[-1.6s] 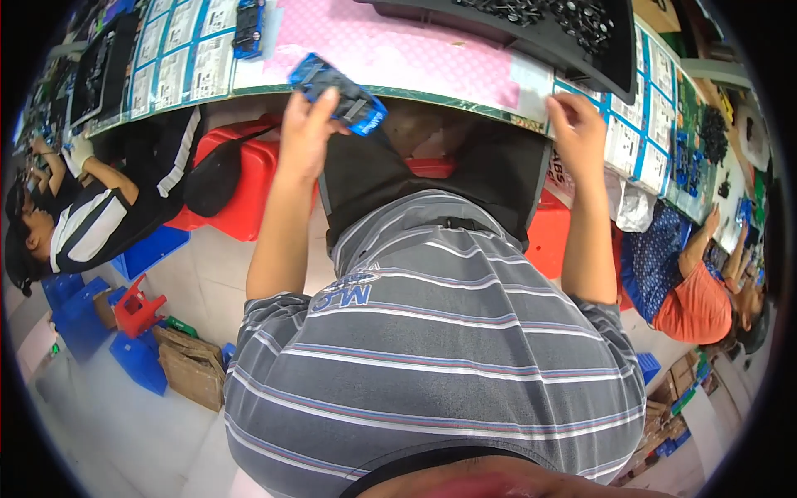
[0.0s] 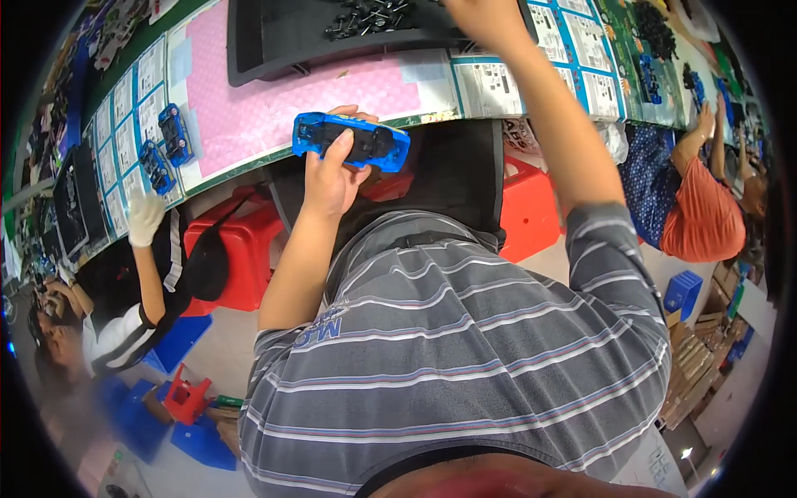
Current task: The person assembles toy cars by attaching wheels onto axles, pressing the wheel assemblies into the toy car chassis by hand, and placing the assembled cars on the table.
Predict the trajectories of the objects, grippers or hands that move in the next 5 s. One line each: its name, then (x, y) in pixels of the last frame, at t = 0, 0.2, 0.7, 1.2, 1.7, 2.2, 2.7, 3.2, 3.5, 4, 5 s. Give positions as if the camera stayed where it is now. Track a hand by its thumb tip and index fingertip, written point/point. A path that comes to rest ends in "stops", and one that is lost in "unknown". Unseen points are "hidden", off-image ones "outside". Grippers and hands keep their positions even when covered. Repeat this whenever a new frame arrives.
blue toy car: (351, 141) (354, 146) (352, 129) (342, 139) (342, 135) (342, 134) (352, 137) (341, 151) (345, 149) (336, 156) (158, 163)
axle with black wheels: hidden hidden (383, 123) (373, 133) (373, 129) (371, 131) hidden hidden hidden (370, 161) hidden
axle with black wheels: hidden hidden hidden hidden hidden hidden (327, 145) (318, 161) (325, 156) (311, 153) hidden
left hand: (351, 132)/(356, 107) (350, 139)/(357, 110) (355, 125)/(357, 106) (345, 135)/(346, 117) (349, 135)/(346, 111) (351, 135)/(347, 114) (378, 152)/(380, 140) (371, 161)/(366, 151) (377, 166)/(371, 155) (346, 161)/(345, 150) (140, 164)/(141, 164)
right hand: outside outside (395, 147)/(396, 124) (424, 14)/(434, 3) (459, 26)/(453, 25) (436, 16)/(432, 6) (346, 158)/(335, 130) (341, 177)/(336, 156) (342, 179)/(343, 160) (351, 160)/(348, 127) (649, 94)/(655, 94)

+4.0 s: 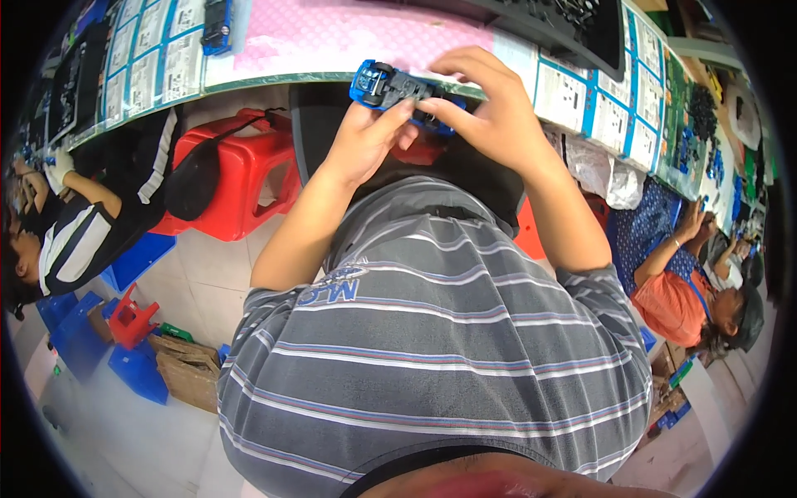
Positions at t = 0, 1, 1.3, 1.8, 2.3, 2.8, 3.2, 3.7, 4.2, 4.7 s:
blue toy car: (406, 96) (184, 46) (215, 15) (215, 15) hidden hidden hidden hidden hidden hidden
blue toy car: (685, 147) (680, 147) (685, 145) (563, 97) (461, 89) (483, 77) (469, 80) (464, 81) (468, 85) (470, 90)
axle with black wheels: hidden hidden hidden hidden hidden (492, 91) (485, 92) (479, 93) (481, 96) (475, 106)
left hand: (413, 106)/(414, 95) (157, 50)/(156, 52) (163, 74)/(147, 80) (519, 106)/(515, 71) (455, 100)/(450, 82) (478, 92)/(473, 77) (473, 94)/(466, 79) (464, 92)/(461, 74) (464, 96)/(461, 73) (460, 112)/(462, 91)
right hand: (432, 106)/(442, 71) (679, 160)/(684, 162) (667, 148)/(678, 160) (560, 126)/(578, 89) (559, 35)/(552, 23) (500, 86)/(501, 76) (493, 85)/(494, 75) (572, 16)/(569, 1) (539, 13)/outside (430, 116)/(446, 71)

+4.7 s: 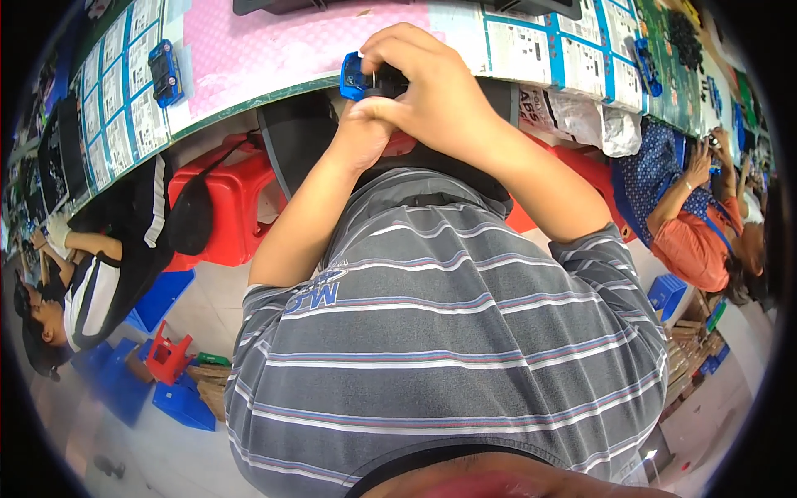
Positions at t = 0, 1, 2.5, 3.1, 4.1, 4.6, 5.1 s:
blue toy car: (386, 78) (375, 106) (232, 98) (152, 109) (142, 102) stops
blue toy car: (648, 66) (648, 66) (648, 66) (648, 66) (403, 98) (365, 106) (390, 88)
axle with black wheels: (417, 88) (411, 112) (255, 96) hidden hidden hidden hidden
axle with black wheels: (374, 77) (339, 100) (204, 99) hidden hidden hidden hidden
left hand: (409, 97)/(406, 76) (397, 111)/(394, 87) (220, 99)/(226, 82) (145, 107)/(144, 107) (423, 92)/(414, 60) (378, 98)/(377, 85) (392, 86)/(391, 65)
right hand: (366, 113)/(369, 64) (427, 109)/(411, 96) (426, 116)/(421, 74) (537, 55)/(545, 43) outside outside outside

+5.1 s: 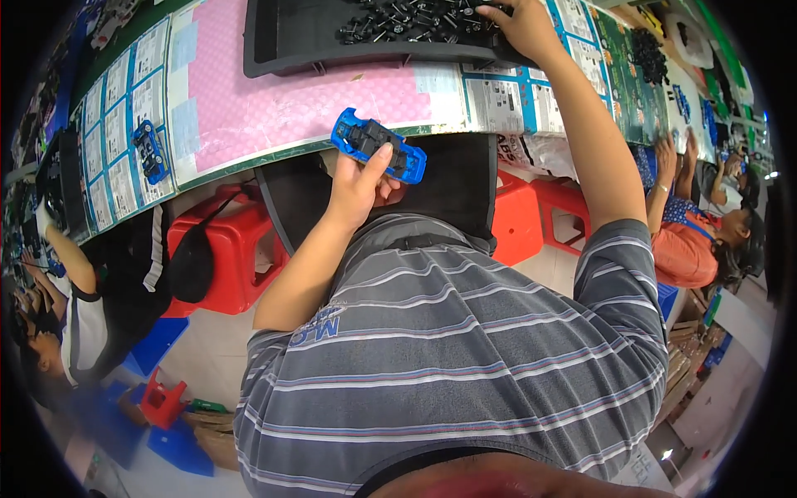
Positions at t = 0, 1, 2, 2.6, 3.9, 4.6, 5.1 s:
blue toy car: (379, 146) (377, 138) (381, 135) (370, 135) (282, 156) (145, 156) (136, 165)
axle with black wheels: hidden (486, 37) (413, 141) (400, 137) (306, 167) hidden hidden
left hand: (384, 148)/(382, 127) (378, 139)/(395, 133) (393, 140)/(396, 131) (375, 136)/(385, 123) (267, 159)/(267, 143) (133, 149)/(141, 154) (291, 198)/(292, 201)
right hand: (485, 11)/(486, 2) (487, 51)/(504, 40) (410, 168)/(416, 122) (481, 41)/(489, 25) (451, 95)/(454, 92) (455, 113)/(458, 112) (395, 218)/(388, 208)

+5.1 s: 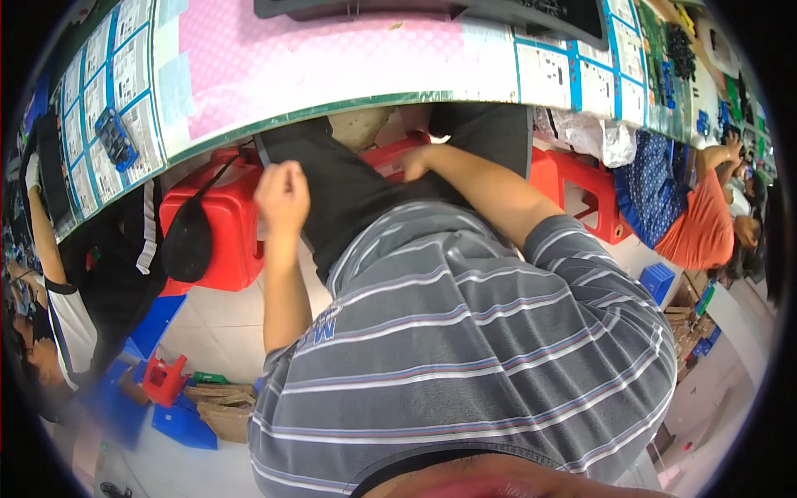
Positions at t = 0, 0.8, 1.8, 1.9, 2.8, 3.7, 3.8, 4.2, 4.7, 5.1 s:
blue toy car: (666, 85) (666, 85) hidden hidden (559, 136) (436, 101) (439, 96) (448, 91) (443, 88) (454, 94)
left hand: (296, 166)/(297, 169) (322, 180)/(316, 178) (333, 119)/(327, 121) (333, 120)/(328, 122) (496, 158)/(498, 133) (435, 96)/(439, 77) (438, 90)/(441, 72) (445, 83)/(452, 72) (439, 78)/(447, 77) (447, 82)/(450, 79)
right hand: (407, 185)/(400, 173) (359, 214)/(353, 213) (652, 98)/(654, 99) (659, 94)/(664, 96) (532, 155)/(558, 123) outside outside (586, 5)/(604, 9) (574, 12)/outside (478, 124)/(490, 76)

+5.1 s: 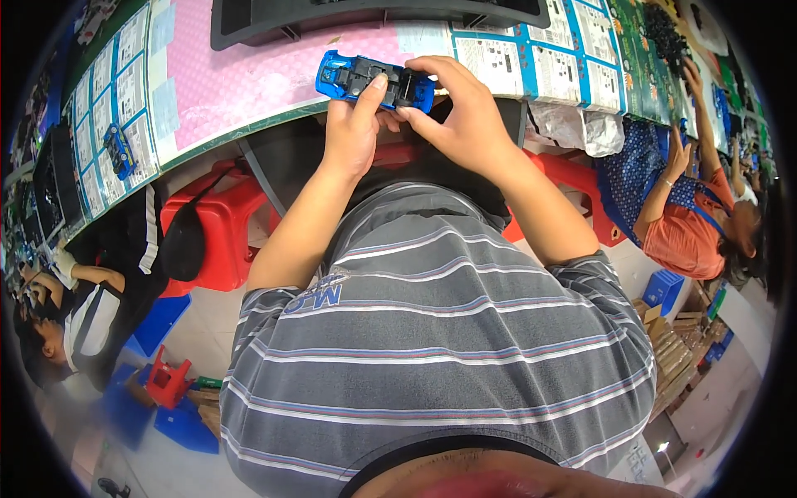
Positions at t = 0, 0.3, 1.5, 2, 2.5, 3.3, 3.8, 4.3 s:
blue toy car: (375, 83) (364, 86) (341, 106) (353, 98) (346, 113) (153, 143) (150, 146) (136, 139)
axle with black wheels: hidden hidden hidden (437, 11) (350, 87) (151, 122) (150, 131) hidden
left hand: (381, 77)/(387, 75) (371, 83)/(381, 81) (374, 89)/(384, 90) (389, 90)/(396, 90) (399, 106)/(398, 98) (161, 130)/(161, 133) (189, 140)/(168, 155) (159, 152)/(145, 168)
right hand: (412, 110)/(413, 63) outside outside (434, 32)/outside (383, 82)/(377, 34) (436, 50)/(438, 48) (436, 51)/(438, 47) (427, 53)/(428, 48)

